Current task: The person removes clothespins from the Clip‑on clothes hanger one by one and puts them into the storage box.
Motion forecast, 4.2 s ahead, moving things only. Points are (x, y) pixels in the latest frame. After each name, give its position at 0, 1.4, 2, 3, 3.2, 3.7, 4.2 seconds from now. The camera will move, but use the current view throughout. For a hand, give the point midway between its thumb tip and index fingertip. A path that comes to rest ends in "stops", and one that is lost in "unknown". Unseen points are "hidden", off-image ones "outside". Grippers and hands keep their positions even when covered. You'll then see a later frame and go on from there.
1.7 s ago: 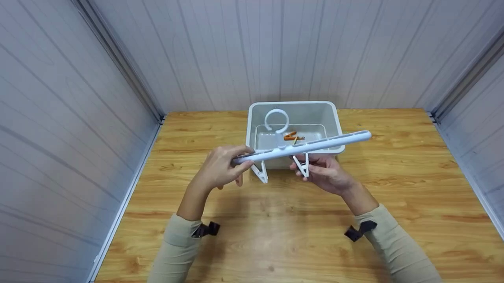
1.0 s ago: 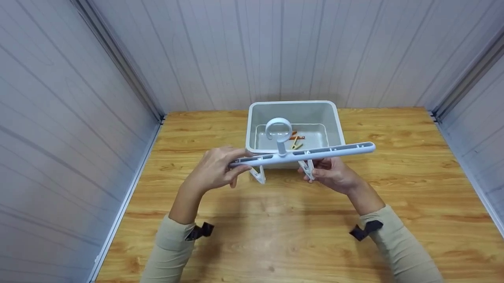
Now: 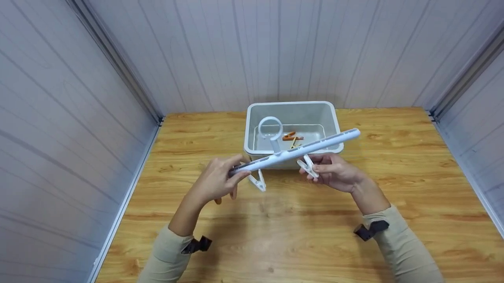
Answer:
white clip-on clothes hanger: (280, 156) (282, 156) (281, 156) (282, 153) (283, 153) (275, 148) (262, 140)
white clothespin: (309, 167) (305, 161) (306, 160) (310, 152) (313, 148) (318, 142) (323, 132)
white clothespin: (258, 182) (264, 181) (265, 184) (270, 181) (269, 180) (263, 176) (252, 171)
orange clothespin: (218, 200) (222, 205) (220, 207) (228, 206) (228, 206) (226, 204) (217, 201)
left hand: (249, 169) (251, 168) (252, 169) (256, 168) (256, 167) (250, 164) (237, 160)
right hand: (303, 164) (299, 158) (300, 157) (306, 149) (309, 146) (316, 142) (320, 132)

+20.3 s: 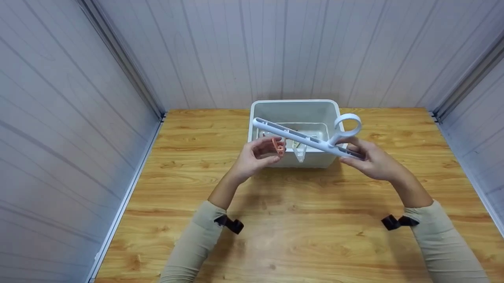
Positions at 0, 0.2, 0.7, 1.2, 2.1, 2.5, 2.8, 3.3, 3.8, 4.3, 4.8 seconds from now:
white clip-on clothes hanger: (330, 148) (327, 149) (327, 149) (331, 151) (332, 159) (325, 158) (322, 159) (320, 160) (316, 161) (317, 153) (325, 156)
white clothespin: (300, 154) (299, 156) (298, 157) (301, 158) (302, 169) (294, 163) (290, 161) (288, 163) (286, 165) (289, 158) (295, 160)
pink clothespin: (280, 148) (278, 148) (277, 149) (279, 153) (276, 161) (274, 156) (274, 153) (273, 148) (271, 147) (272, 149) (272, 144)
left hand: (278, 147) (279, 148) (278, 149) (279, 150) (274, 161) (275, 159) (274, 155) (272, 151) (272, 150) (272, 151) (271, 146)
right hand: (334, 151) (333, 153) (332, 154) (336, 154) (337, 161) (330, 160) (325, 162) (323, 164) (321, 166) (321, 160) (329, 162)

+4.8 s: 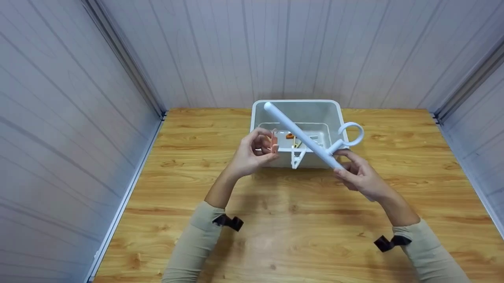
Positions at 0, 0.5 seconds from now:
pink clothespin: (274, 144) (273, 132)
left hand: (273, 146) (273, 134)

